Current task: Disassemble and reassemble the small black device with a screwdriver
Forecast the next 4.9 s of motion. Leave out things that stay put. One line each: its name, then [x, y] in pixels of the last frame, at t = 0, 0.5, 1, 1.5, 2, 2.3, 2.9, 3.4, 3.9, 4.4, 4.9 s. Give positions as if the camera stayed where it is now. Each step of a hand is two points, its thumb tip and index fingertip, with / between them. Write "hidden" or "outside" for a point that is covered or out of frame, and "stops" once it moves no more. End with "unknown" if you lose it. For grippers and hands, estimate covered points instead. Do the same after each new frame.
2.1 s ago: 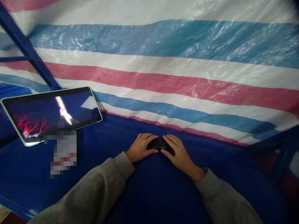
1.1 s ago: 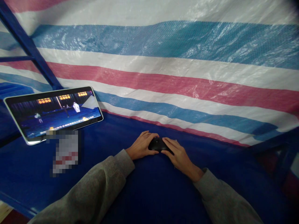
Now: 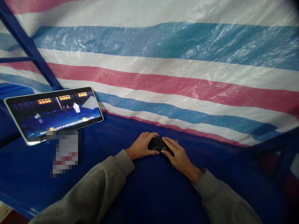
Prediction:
black mouse top shell: [158, 143] [159, 138] [158, 133] [157, 133] [159, 131] stops
small green and orange circuit board: hidden [158, 146] [158, 146] [158, 146] [161, 140] [162, 138] [161, 139] [164, 138] [163, 138] [163, 139] [163, 134]
left hand: [159, 154]/[160, 137] [158, 144]/[159, 134] [151, 129]/[153, 126] [157, 146]/[157, 140] [159, 142]/[159, 136] [160, 142]/[162, 133] [158, 141]/[160, 134] [161, 144]/[162, 134] [160, 144]/[162, 133] [160, 145]/[162, 135] [158, 141]/[161, 132]
right hand: [163, 150]/[161, 138] [165, 143]/[163, 132] [166, 139]/[163, 129] [166, 141]/[163, 133] [164, 145]/[163, 135] [166, 143]/[166, 134] [166, 144]/[164, 140] [167, 142]/[165, 142] [165, 144]/[166, 134] [167, 141]/[164, 140] [167, 140]/[165, 131]

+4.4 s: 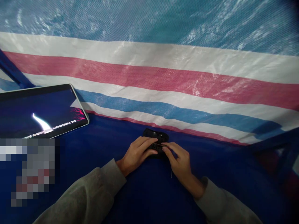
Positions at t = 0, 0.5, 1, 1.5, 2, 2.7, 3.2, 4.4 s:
left hand: [156, 153]/[158, 140] [154, 147]/[157, 136] [155, 151]/[158, 137] stops
right hand: [164, 147]/[161, 146] [164, 145]/[162, 134] [161, 150]/[159, 140] [162, 149]/[158, 141] [161, 149]/[158, 143] [161, 149]/[157, 144] [161, 149]/[157, 144] [161, 149]/[160, 143]

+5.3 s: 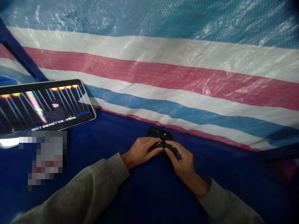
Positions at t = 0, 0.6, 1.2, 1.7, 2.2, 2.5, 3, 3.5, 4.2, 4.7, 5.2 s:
left hand: [162, 150]/[163, 142] [160, 145]/[161, 134] [157, 145]/[157, 140] [156, 150]/[155, 144] stops
right hand: [167, 149]/[166, 143] [169, 147]/[165, 148] [172, 144]/[168, 139] stops

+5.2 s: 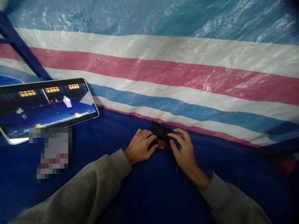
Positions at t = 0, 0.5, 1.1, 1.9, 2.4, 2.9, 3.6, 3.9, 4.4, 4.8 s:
black mouse top shell: [161, 131] [161, 132] [161, 132] [161, 131] [161, 131] [161, 131] [161, 131] [164, 131] [165, 136] [163, 141]
left hand: [158, 145]/[157, 140] [158, 145]/[158, 140] [158, 144]/[158, 140] [158, 144]/[159, 140] [158, 145]/[158, 140] [158, 145]/[158, 140] [158, 144]/[158, 140] [159, 145]/[159, 140] [160, 144]/[158, 127] [159, 154]/[158, 125]
right hand: [172, 139]/[169, 135] [172, 140]/[167, 136] [172, 140]/[167, 136] [172, 141]/[167, 137] [172, 140]/[167, 136] [172, 140]/[167, 136] [172, 139]/[168, 132] [171, 137]/[169, 133] [174, 134]/[169, 130] [168, 149]/[163, 132]

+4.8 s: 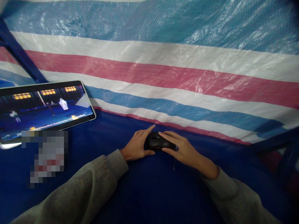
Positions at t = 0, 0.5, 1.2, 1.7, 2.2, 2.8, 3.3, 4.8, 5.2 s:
screwdriver with clear and red handle: [174, 162] [174, 162] [174, 162] [174, 162] [174, 162] [174, 162] [174, 162] [174, 162] [178, 140]
left hand: [156, 155]/[155, 126] [154, 153]/[156, 127] [155, 154]/[156, 130] [154, 153]/[156, 131] [154, 153]/[156, 132] [154, 153]/[157, 132] [153, 152]/[156, 132] [157, 148]/[162, 138] [157, 146]/[162, 137]
right hand: [164, 149]/[159, 133] [161, 152]/[156, 137] [163, 151]/[156, 138] [164, 150]/[156, 138] [162, 150]/[156, 137] [162, 149]/[155, 138] [163, 148]/[157, 136] [174, 138]/[176, 134] [180, 127]/[180, 127]

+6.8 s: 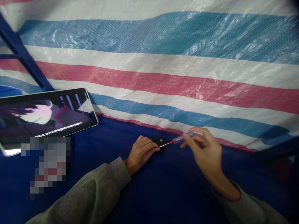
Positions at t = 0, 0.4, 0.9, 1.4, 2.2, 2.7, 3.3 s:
right hand: [184, 135]/[189, 131] [183, 138]/[187, 133] [180, 141]/[186, 136] [183, 139]/[188, 134] [184, 138]/[189, 133] stops

